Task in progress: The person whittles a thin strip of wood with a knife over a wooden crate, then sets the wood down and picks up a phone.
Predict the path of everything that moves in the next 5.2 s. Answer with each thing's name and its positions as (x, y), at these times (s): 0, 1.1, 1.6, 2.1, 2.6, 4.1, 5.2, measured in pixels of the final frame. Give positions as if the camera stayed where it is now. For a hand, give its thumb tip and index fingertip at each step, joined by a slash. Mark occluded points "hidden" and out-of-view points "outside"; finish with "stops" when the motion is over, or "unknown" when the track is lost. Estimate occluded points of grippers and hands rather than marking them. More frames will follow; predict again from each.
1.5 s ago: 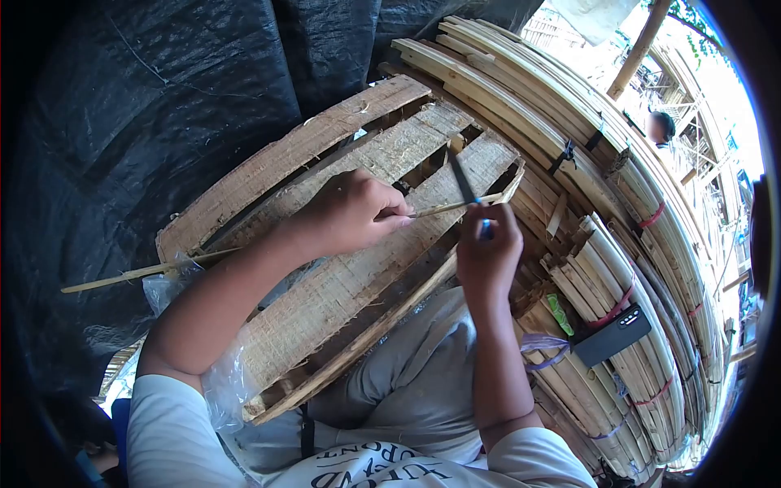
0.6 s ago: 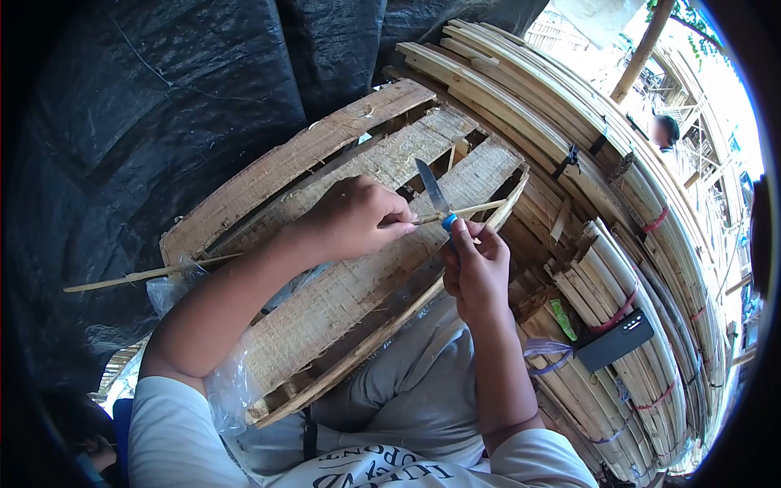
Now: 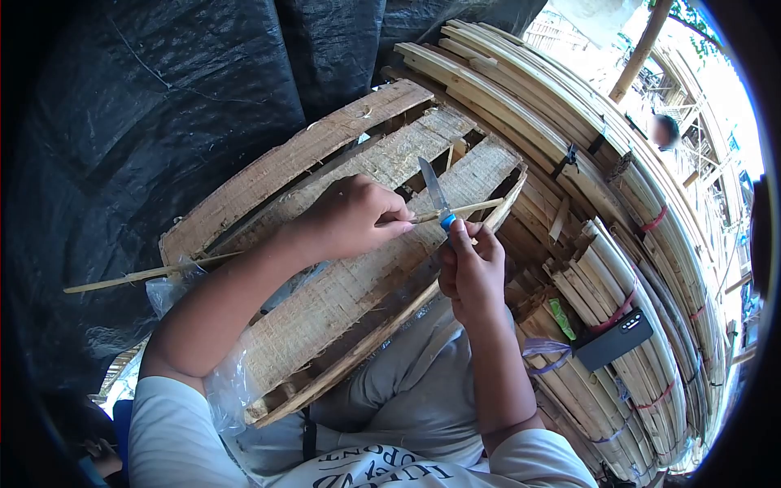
knife with blue handle: (441, 205) (452, 196) (460, 196) (452, 206) (464, 206) (501, 210) (484, 175)
thin wooden strip: (420, 218) (419, 219) (420, 218) (419, 209) (419, 210) (423, 222) (403, 200)
left hand: (406, 229)/(401, 220) (408, 230)/(402, 221) (407, 228)/(400, 220) (406, 216)/(400, 206) (404, 220)/(399, 210) (405, 237)/(397, 230) (388, 212)/(393, 195)
right hand: (458, 218)/(458, 235) (438, 213)/(440, 220) (443, 214)/(442, 219) (438, 222)/(439, 231) (453, 223)/(453, 232) (506, 215)/(508, 217) (488, 178)/(499, 184)

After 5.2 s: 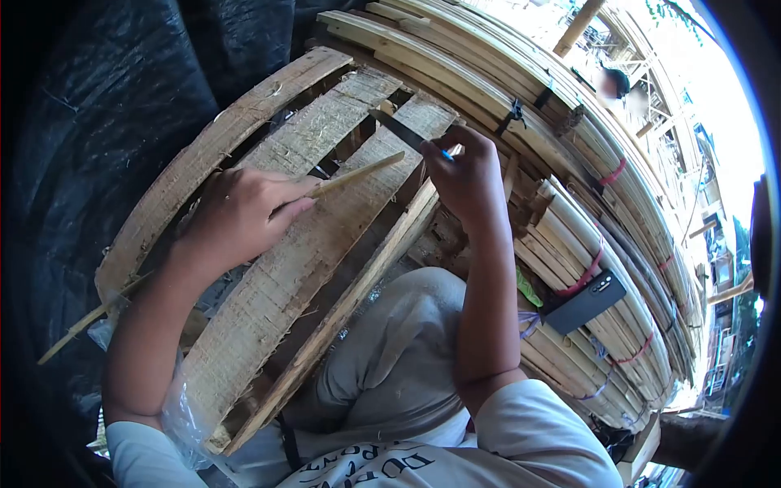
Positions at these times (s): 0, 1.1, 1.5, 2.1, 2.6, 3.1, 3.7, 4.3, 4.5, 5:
knife with blue handle: (417, 143) (409, 156) (408, 152) (410, 151) (400, 158) (382, 163) (379, 161) (344, 179) (403, 153) (397, 153)
thin wooden strip: (322, 188) (345, 187) (344, 188) (343, 186) (341, 186) (339, 185) (329, 189) stops
left hand: (306, 205)/(311, 183) (326, 204)/(324, 194) (325, 204)/(325, 192) (323, 200)/(317, 190) (323, 198)/(314, 190) (323, 200)/(314, 188) (312, 205)/(309, 190) stops
right hand: (423, 146)/(437, 151) (414, 159)/(422, 168) (419, 159)/(424, 167) (417, 162)/(423, 165) (410, 174)/(418, 167) (393, 180)/(400, 175) (392, 179)/(401, 173) (358, 202)/(364, 192) (411, 169)/(417, 164) (410, 167)/(416, 161)

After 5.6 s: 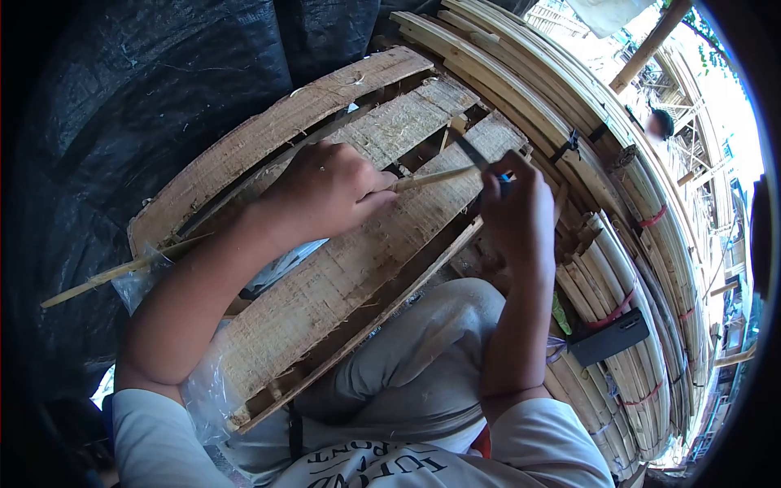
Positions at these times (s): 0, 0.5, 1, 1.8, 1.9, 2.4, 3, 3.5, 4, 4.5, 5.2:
knife with blue handle: (480, 161) (488, 160) (491, 162) (477, 166) (438, 177) (460, 171) (475, 168) (448, 175) (456, 172) (489, 157) (477, 138)
thin wooden strip: (404, 184) (409, 187) (410, 186) (409, 186) (407, 187) (407, 187) (410, 187) (408, 186) (409, 185) (408, 183) (388, 169)
left hand: (387, 197)/(384, 184) (390, 200)/(381, 193) (393, 201)/(373, 195) (393, 201)/(382, 190) (393, 198)/(384, 186) (394, 198)/(387, 185) (394, 198)/(382, 191) (393, 195)/(383, 186) (393, 196)/(384, 185) (389, 195)/(384, 184) (371, 184)/(370, 171)
right hand: (489, 177)/(494, 175) (496, 173)/(499, 177) (499, 176)/(504, 178) (484, 181)/(491, 181) (450, 191)/(456, 189) (471, 185)/(477, 182) (483, 181)/(487, 181) (464, 189)/(471, 189) (469, 185)/(472, 183) (496, 171)/(505, 170) (486, 151)/(490, 148)

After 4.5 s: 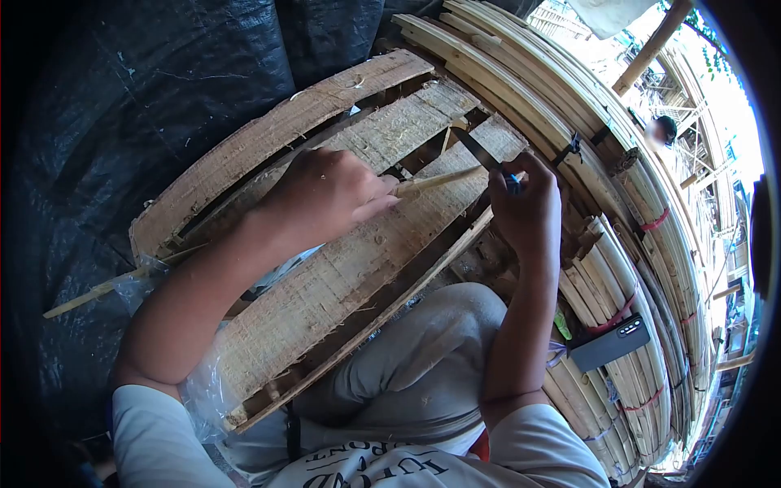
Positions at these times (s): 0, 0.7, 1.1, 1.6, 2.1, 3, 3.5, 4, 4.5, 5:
knife with blue handle: (488, 161) (476, 142) (469, 149) (441, 161) (467, 148) (442, 156) (423, 165) (455, 154) (450, 156) (446, 153)
thin wooden strip: (405, 188) (386, 174) stops
left hand: (387, 200)/(381, 189) (368, 188)/(368, 176) (376, 194)/(374, 184) (376, 192)/(366, 189) stops
right hand: (495, 175)/(505, 174) (484, 155)/(489, 152) (476, 155)/(478, 152) (457, 170)/(456, 166) (472, 156)/(473, 158) (459, 162)/(461, 164) (437, 176)/(442, 174) (460, 166)/(465, 166) (455, 171)/(462, 168) (461, 166)/(464, 162)

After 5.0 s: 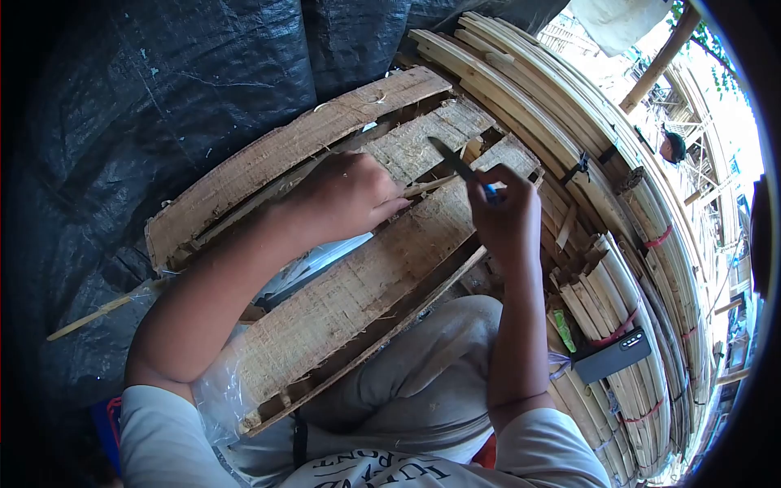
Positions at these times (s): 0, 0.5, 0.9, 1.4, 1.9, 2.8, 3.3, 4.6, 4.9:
knife with blue handle: (465, 171) (469, 170) (454, 178) (452, 178) (468, 174) (489, 167) (473, 169) (465, 170) (482, 166)
right hand: (479, 184)/(482, 180) (477, 181)/(479, 181) (459, 188)/(463, 186) (464, 190)/(470, 190) (473, 190)/(476, 190) (495, 178)/(500, 178) (476, 184)/(480, 182) (475, 181)/(477, 180) (488, 175)/(490, 177)

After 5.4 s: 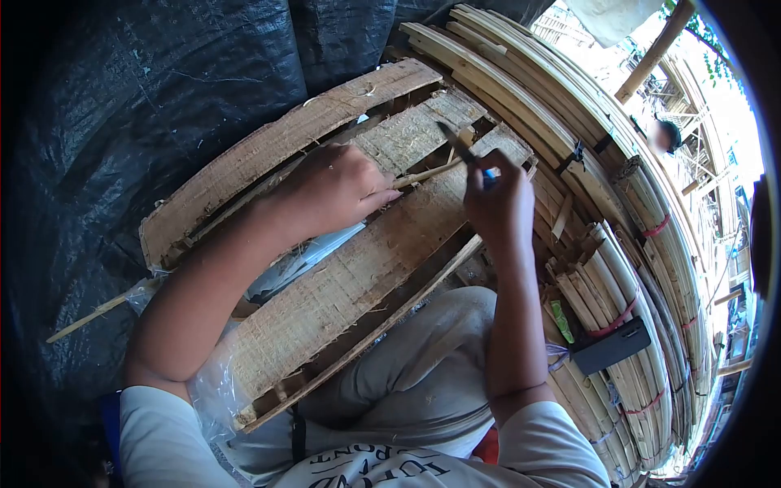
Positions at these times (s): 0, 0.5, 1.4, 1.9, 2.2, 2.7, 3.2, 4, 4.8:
knife with blue handle: (467, 156) (468, 160) (466, 160) (465, 161) (443, 169) (449, 166) (436, 167) (449, 163) (413, 177)
right hand: (469, 166)/(472, 167) (473, 172)/(478, 169) (470, 173)/(474, 169) (471, 174)/(473, 175) (457, 181)/(458, 178) (456, 184)/(460, 178) (449, 180)/(453, 178) (451, 181)/(455, 176) (426, 198)/(432, 187)

